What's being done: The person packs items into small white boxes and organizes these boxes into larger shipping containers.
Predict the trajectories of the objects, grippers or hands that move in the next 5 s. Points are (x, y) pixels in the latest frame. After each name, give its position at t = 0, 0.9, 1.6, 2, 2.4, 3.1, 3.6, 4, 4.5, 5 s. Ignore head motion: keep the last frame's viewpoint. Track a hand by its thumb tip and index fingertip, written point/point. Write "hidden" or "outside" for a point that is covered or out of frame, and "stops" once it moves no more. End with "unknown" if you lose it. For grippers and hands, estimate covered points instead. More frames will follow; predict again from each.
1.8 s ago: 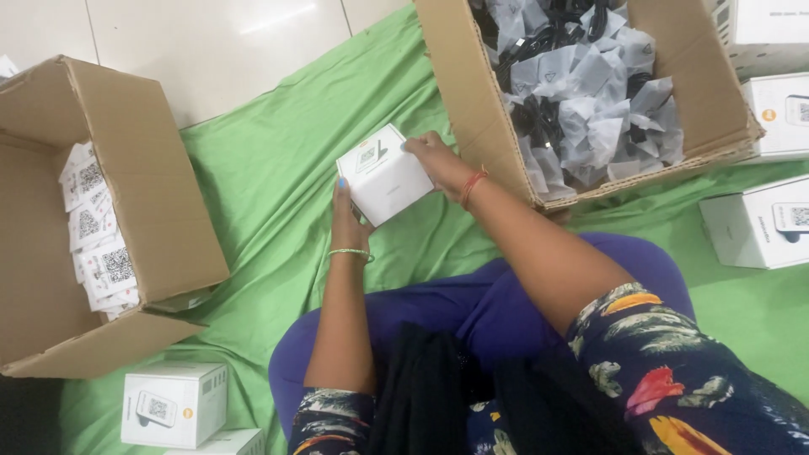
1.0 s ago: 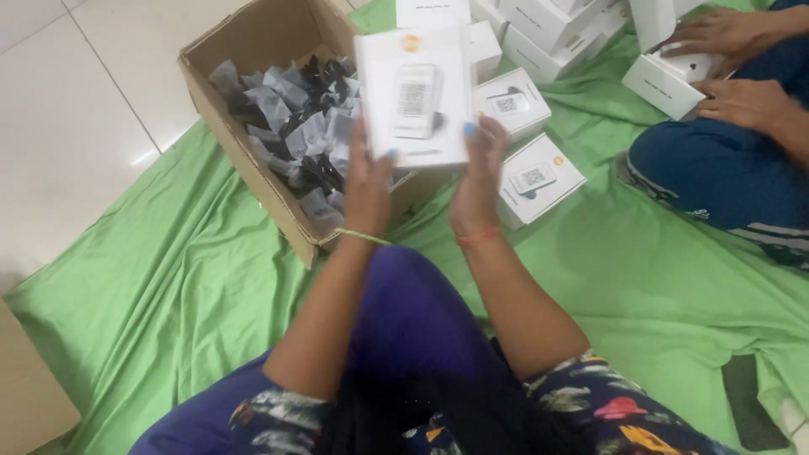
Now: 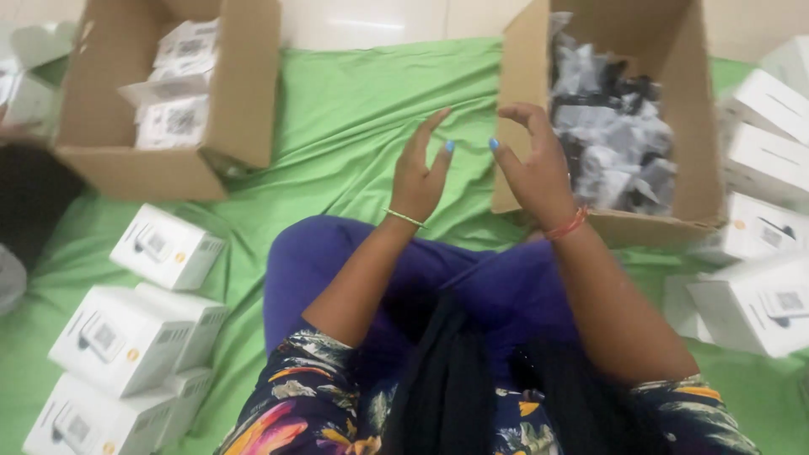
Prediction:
small white product box: (167, 246) (182, 252) (223, 174) (448, 139) (452, 95) (449, 134) (443, 138) (449, 135) (457, 133) (456, 126)
left hand: (448, 147)/(444, 110) (211, 263)/(159, 284) (215, 221)/(166, 204) (411, 167)/(400, 121) (451, 145)/(409, 106) (417, 162)/(414, 132) (423, 145)/(403, 124) (446, 153)/(425, 123) (447, 201)/(466, 144) (437, 156)/(439, 138)
right hand: (496, 144)/(506, 113) (240, 274)/(227, 235) (288, 176)/(286, 172) (493, 128)/(467, 120) (471, 140)/(460, 142) (495, 148)/(483, 154) (470, 162)/(475, 157) (464, 168)/(473, 166) (500, 137)/(485, 145) (466, 174)/(453, 154)

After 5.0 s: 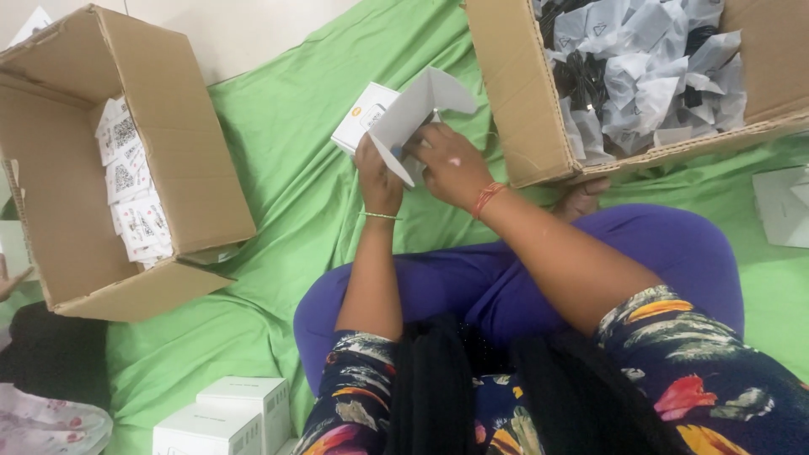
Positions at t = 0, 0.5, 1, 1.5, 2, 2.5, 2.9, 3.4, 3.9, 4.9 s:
small white product box: (394, 124) (389, 133) (416, 129) (410, 126) (405, 126) (406, 125) (398, 124) (433, 143) (434, 137) (422, 140)
left hand: (397, 154)/(391, 134) (361, 147)/(356, 136) (409, 157)/(380, 118) (404, 144)/(381, 119) (403, 144)/(381, 120) (399, 142)/(379, 120) (398, 140)/(378, 119) (397, 192)/(404, 133) (553, 68)/(563, 22) (369, 162)/(375, 156)
right hand: (430, 167)/(406, 152) (433, 190)/(415, 184) (432, 167)/(412, 158) (419, 163)/(408, 145) (391, 150)/(388, 129) (397, 148)/(398, 131) (413, 148)/(407, 131) (504, 54)/(510, 27) outside (442, 133)/(441, 110)

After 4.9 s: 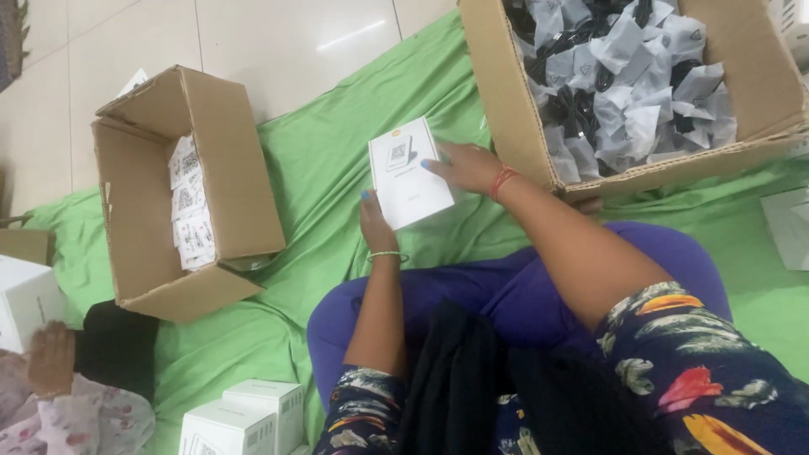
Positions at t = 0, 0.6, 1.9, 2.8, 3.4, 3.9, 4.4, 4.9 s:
small white product box: (410, 173) (397, 169) (406, 173) (415, 199) (547, 21) outside outside outside
left hand: (370, 195)/(378, 190) (362, 193)/(375, 189) (374, 195)/(370, 182) (378, 187)/(395, 186) (586, 112)/(514, 68) outside (803, 150)/outside (364, 241)/(341, 214)
right hand: (428, 167)/(429, 148) (421, 141)/(427, 154) (436, 165)/(430, 142) (420, 155)/(424, 152) (686, 22)/outside outside outside (386, 262)/(359, 225)

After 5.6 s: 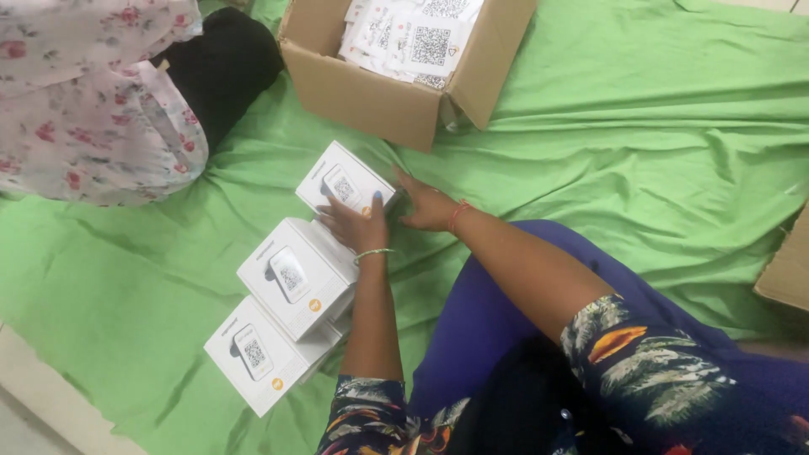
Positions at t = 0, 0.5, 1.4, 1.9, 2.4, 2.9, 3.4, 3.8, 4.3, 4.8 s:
small white product box: (344, 186) (358, 184) outside outside (768, 183) (786, 173) (793, 178) outside outside outside
left hand: (378, 197)/(324, 197) (342, 176)/(298, 179) outside (691, 189)/(687, 147) (706, 180)/(674, 150) (713, 166)/(681, 158) (748, 186)/(726, 140) (753, 178)/(776, 162) (717, 216)/(802, 164) (754, 210)/outside
right hand: (400, 223)/(395, 164) (384, 204)/(379, 184) (743, 255)/(738, 225) (770, 225)/(804, 215) (726, 232)/(781, 197) (775, 226)/outside (740, 237)/(727, 230) (769, 238)/(759, 237) outside outside/(797, 224)

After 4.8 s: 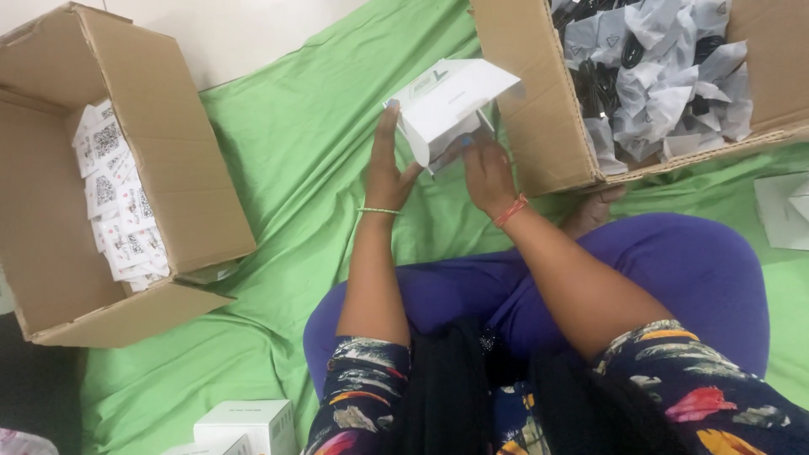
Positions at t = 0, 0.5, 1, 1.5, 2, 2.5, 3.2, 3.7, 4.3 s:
small white product box: (449, 111) (428, 117) (412, 115) (421, 117) (415, 128) (413, 138) (403, 146) (412, 134) (411, 135)
left hand: (426, 159)/(392, 104) (424, 156)/(382, 101) (421, 157)/(383, 104) (415, 148)/(377, 107) (415, 151)/(369, 109) (411, 140)/(376, 107) (404, 133)/(371, 106) (403, 131)/(387, 110) (407, 134)/(391, 112)
right hand: (471, 144)/(459, 145) (442, 184)/(440, 168) (435, 155)/(424, 128) (436, 149)/(428, 125) (429, 162)/(415, 130) (452, 146)/(454, 141) (463, 158)/(464, 138) (431, 156)/(434, 141) (429, 147)/(427, 145)

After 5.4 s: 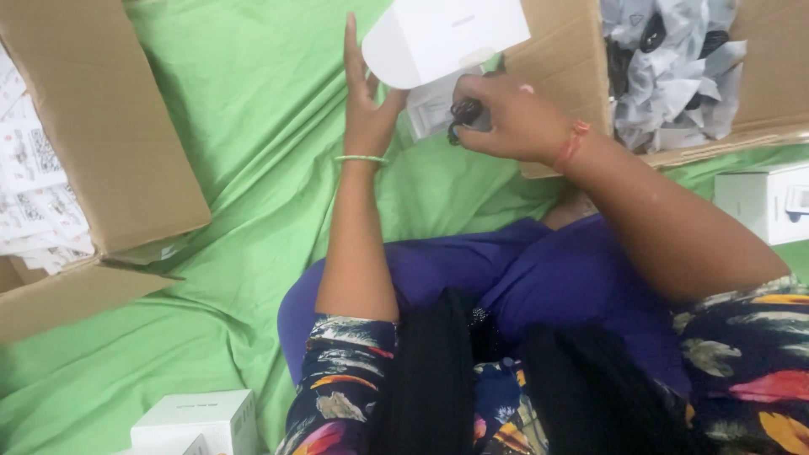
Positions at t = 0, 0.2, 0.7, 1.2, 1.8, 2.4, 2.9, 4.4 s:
small white product box: (445, 57) (470, 53) outside outside (493, 90) (476, 96) (527, 107) (495, 117)
black cable with wrapped adapter: (471, 111) (581, 74) outside hidden hidden hidden hidden hidden
left hand: (410, 80)/(346, 20) (413, 117)/(353, 27) (507, 87)/(471, 15) (604, 23)/outside (410, 157)/(396, 86) (403, 139)/(353, 100) (342, 102)/(336, 85) (367, 77)/(325, 42)
right hand: (463, 138)/(462, 115) (559, 79)/(570, 65) outside outside (471, 109)/(464, 94) (449, 116)/(443, 46) (475, 56)/(463, 18) (458, 73)/(466, 64)

